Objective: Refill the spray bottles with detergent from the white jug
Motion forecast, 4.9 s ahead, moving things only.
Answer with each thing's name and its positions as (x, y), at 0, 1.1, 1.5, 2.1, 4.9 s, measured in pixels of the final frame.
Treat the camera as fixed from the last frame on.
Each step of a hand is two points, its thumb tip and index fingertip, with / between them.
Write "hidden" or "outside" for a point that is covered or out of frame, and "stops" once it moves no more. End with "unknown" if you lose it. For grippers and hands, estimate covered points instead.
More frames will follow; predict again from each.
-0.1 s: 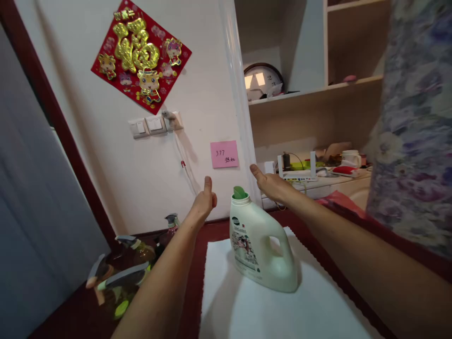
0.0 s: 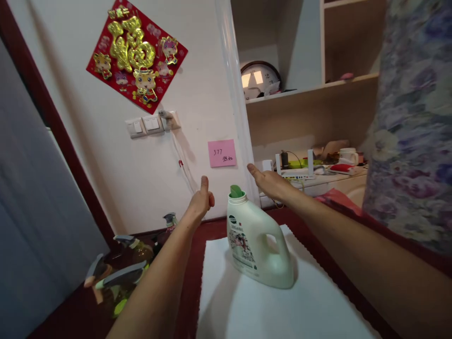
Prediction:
yellow-green ribbed bottle: (121, 299) (121, 299) (121, 299) (136, 311) (222, 289)
gray and green spray head: (123, 276) (123, 276) (123, 276) (127, 282) (349, 296)
left hand: (205, 174)/(213, 203) (178, 319)/(172, 319) unknown

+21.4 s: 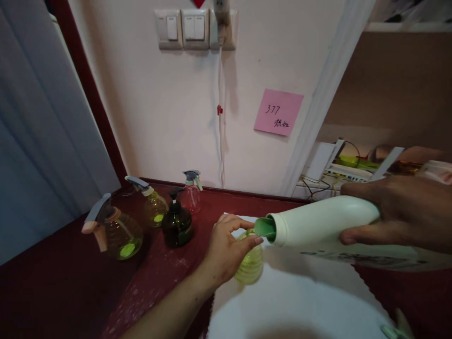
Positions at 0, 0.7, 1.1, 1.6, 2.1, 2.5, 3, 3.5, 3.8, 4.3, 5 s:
white detergent jug: (338, 232) (347, 225) (303, 205) (281, 209) stops
yellow-green ribbed bottle: (250, 262) (255, 255) (256, 252) (257, 253) (257, 254) (258, 255) (258, 253) (258, 253) (257, 252) (255, 255) (248, 259)
left hand: (260, 239)/(257, 230) (260, 234)/(256, 226) (260, 232)/(255, 225) (260, 232)/(255, 225) (261, 232)/(257, 225) (261, 233)/(255, 225) (261, 233)/(256, 225) (259, 231)/(254, 223) (258, 231)/(254, 224) (249, 215)/(251, 215) (222, 199)/(230, 206)
right hand: (338, 235)/(353, 219) (356, 210)/(365, 209) (335, 198)/(331, 201) (300, 200)/(298, 206) (281, 293)/(271, 264) (275, 309)/(270, 266) (261, 328)/(259, 276) (259, 338)/(253, 322) (271, 338)/(266, 331) (287, 302)/(277, 287) (245, 277)/(250, 232)

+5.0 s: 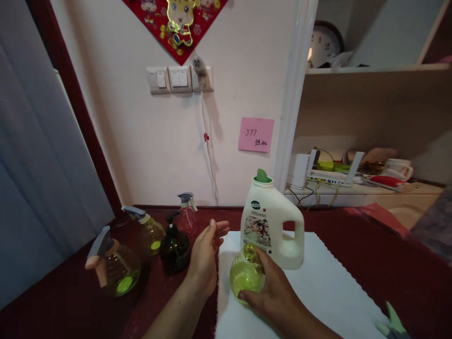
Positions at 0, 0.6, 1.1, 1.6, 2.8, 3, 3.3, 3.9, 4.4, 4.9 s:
yellow-green ribbed bottle: (246, 273) (329, 284) (318, 300) (308, 314) (312, 324) (313, 326) (315, 326) (317, 329) (315, 328) (313, 325)
gray and green spray head: (394, 326) (394, 326) (394, 326) (404, 332) (400, 274) (398, 254) (329, 274) (323, 277) (326, 280) (321, 277)
left hand: (216, 218)/(225, 223) (247, 233)/(248, 236) outside/(285, 261) (304, 338)/(283, 262) outside/(299, 283) outside/(301, 284) outside/(310, 287) outside/(314, 289) outside/(308, 286) outside/(307, 279)
right hand: (246, 293)/(246, 246) (329, 310)/(316, 248) unknown

